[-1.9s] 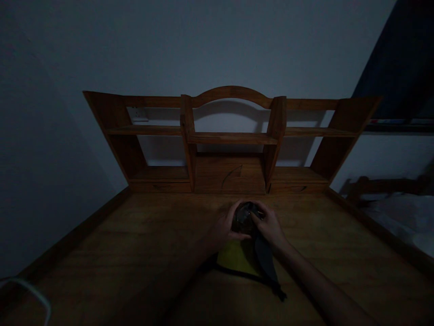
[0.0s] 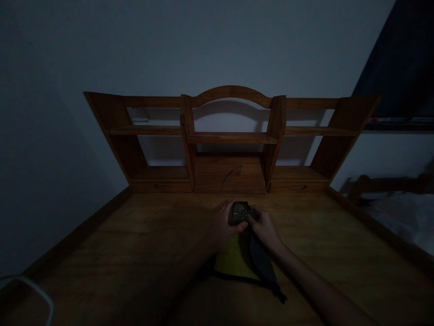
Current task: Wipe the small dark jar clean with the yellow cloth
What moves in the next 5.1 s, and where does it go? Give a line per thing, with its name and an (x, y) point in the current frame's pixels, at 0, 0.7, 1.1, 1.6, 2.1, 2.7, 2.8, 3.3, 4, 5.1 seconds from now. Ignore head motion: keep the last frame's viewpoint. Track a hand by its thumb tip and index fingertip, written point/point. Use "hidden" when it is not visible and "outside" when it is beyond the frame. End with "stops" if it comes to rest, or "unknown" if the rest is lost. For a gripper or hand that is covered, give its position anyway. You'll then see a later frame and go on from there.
left hand: (246, 223)/(239, 199) (244, 222)/(241, 211) (243, 220)/(243, 210) (239, 214)/(246, 217) unknown

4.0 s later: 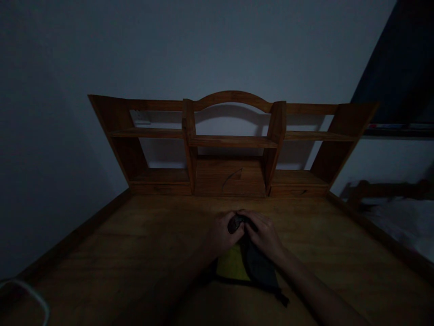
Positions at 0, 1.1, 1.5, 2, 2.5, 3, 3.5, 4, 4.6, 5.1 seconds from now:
small dark glass jar: (235, 224) (235, 225) (239, 219) (237, 221) (237, 225) (243, 217) (239, 220) (237, 224) (238, 223) (236, 217)
left hand: (242, 225)/(241, 221) (242, 227)/(241, 220) (246, 223)/(237, 205) (245, 222)/(241, 218) (245, 228)/(243, 219) (251, 227)/(245, 215) (245, 227)/(242, 218) (242, 226)/(241, 216) (243, 219)/(240, 221) (232, 209)/(237, 213)
right hand: (248, 224)/(239, 214) (248, 225)/(238, 215) (254, 214)/(250, 206) (251, 217)/(247, 207) (249, 225)/(238, 214) (255, 212)/(253, 204) (252, 217)/(247, 206) (247, 223)/(238, 215) (249, 219)/(241, 212) (250, 213)/(247, 209)

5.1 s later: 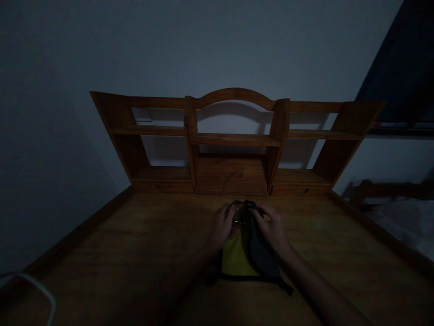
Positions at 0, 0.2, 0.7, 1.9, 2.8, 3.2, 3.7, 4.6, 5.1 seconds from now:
small dark glass jar: (238, 216) (237, 215) (233, 211) (232, 208) (230, 209) (231, 208) (230, 210) (234, 212) (236, 213)
yellow and grey cloth: (248, 251) (244, 252) (241, 230) (241, 221) (240, 221) (242, 220) (243, 216) (243, 223) (247, 226)
left hand: (234, 207)/(238, 211) (235, 207)/(237, 210) (237, 210)/(236, 205) (233, 208)/(232, 204) (231, 205)/(230, 205) (233, 207)/(230, 206) (234, 209)/(228, 209) (240, 215)/(235, 200) (245, 222)/(236, 201)
right hand: (253, 211)/(249, 207) (245, 218)/(238, 212) (247, 230)/(238, 207) (250, 232)/(238, 209) (247, 234)/(237, 211) (245, 232)/(237, 210) (243, 235)/(233, 212) (247, 234)/(240, 208) (253, 232)/(241, 213)

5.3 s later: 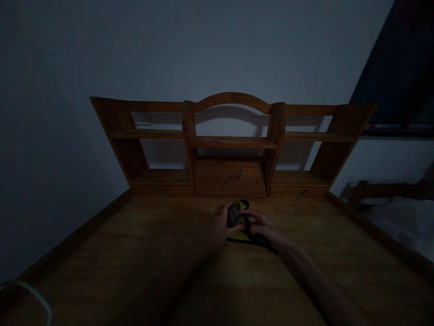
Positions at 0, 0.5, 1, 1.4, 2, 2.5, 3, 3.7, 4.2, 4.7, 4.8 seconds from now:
left hand: (243, 226)/(234, 204) (241, 230)/(231, 203) (232, 221)/(239, 201) (231, 222)/(240, 201) (245, 225)/(236, 198) (235, 225)/(240, 200) (232, 221)/(251, 207) (244, 224)/(236, 197) (232, 221)/(245, 204) (237, 225)/(239, 199) (245, 231)/(236, 199)
right hand: (252, 232)/(241, 213) (251, 225)/(241, 215) (247, 220)/(238, 211) (247, 214)/(242, 208) (245, 218)/(244, 211) (243, 225)/(242, 210) (249, 213)/(244, 206) (243, 220)/(244, 209) (243, 221)/(245, 207) (250, 212)/(250, 205) (250, 212)/(252, 205)

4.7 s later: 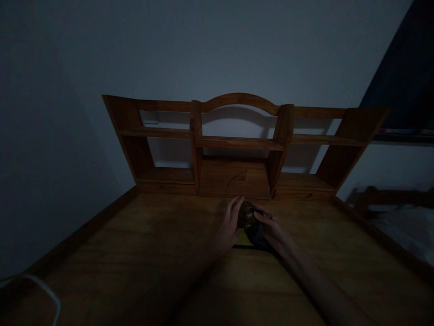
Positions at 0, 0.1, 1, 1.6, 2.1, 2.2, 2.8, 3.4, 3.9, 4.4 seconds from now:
small dark glass jar: (246, 216) (246, 217) (245, 217) (246, 216) (246, 223) stops
yellow and grey cloth: (252, 235) (253, 236) (251, 236) (250, 236) (254, 241) stops
left hand: (242, 226)/(244, 200) (250, 232)/(242, 200) (242, 225)/(248, 204) (237, 226)/(247, 202) (254, 239)/(248, 208) (254, 243)/(250, 211) (253, 240)/(246, 212) stops
right hand: (256, 214)/(255, 207) (256, 214)/(257, 207) (252, 221)/(256, 207) (254, 218)/(256, 207) (249, 218)/(256, 211) (247, 219)/(255, 212) (250, 215)/(249, 209) (253, 214)/(248, 211) (255, 214)/(249, 212) (258, 220)/(250, 208)

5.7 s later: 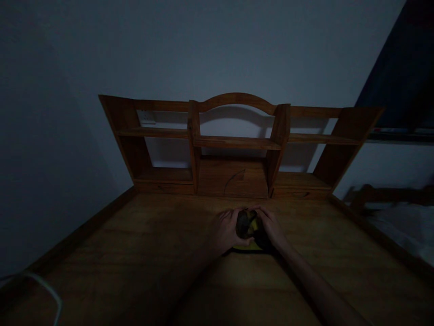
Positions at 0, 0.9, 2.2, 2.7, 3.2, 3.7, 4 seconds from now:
small dark glass jar: (245, 225) (243, 225) (242, 223) (241, 222) (233, 209) (242, 219) (240, 221)
yellow and grey cloth: (256, 238) (256, 233) (255, 236) (252, 231) (249, 226) (252, 235) (251, 234)
left hand: (252, 243)/(245, 213) (252, 240)/(243, 212) (251, 237)/(242, 213) (251, 235)/(242, 209) (241, 217)/(228, 195) (249, 231)/(241, 204) (248, 233)/(240, 204)
right hand: (258, 212)/(250, 210) (264, 208)/(256, 207) (249, 216)/(246, 217) unknown

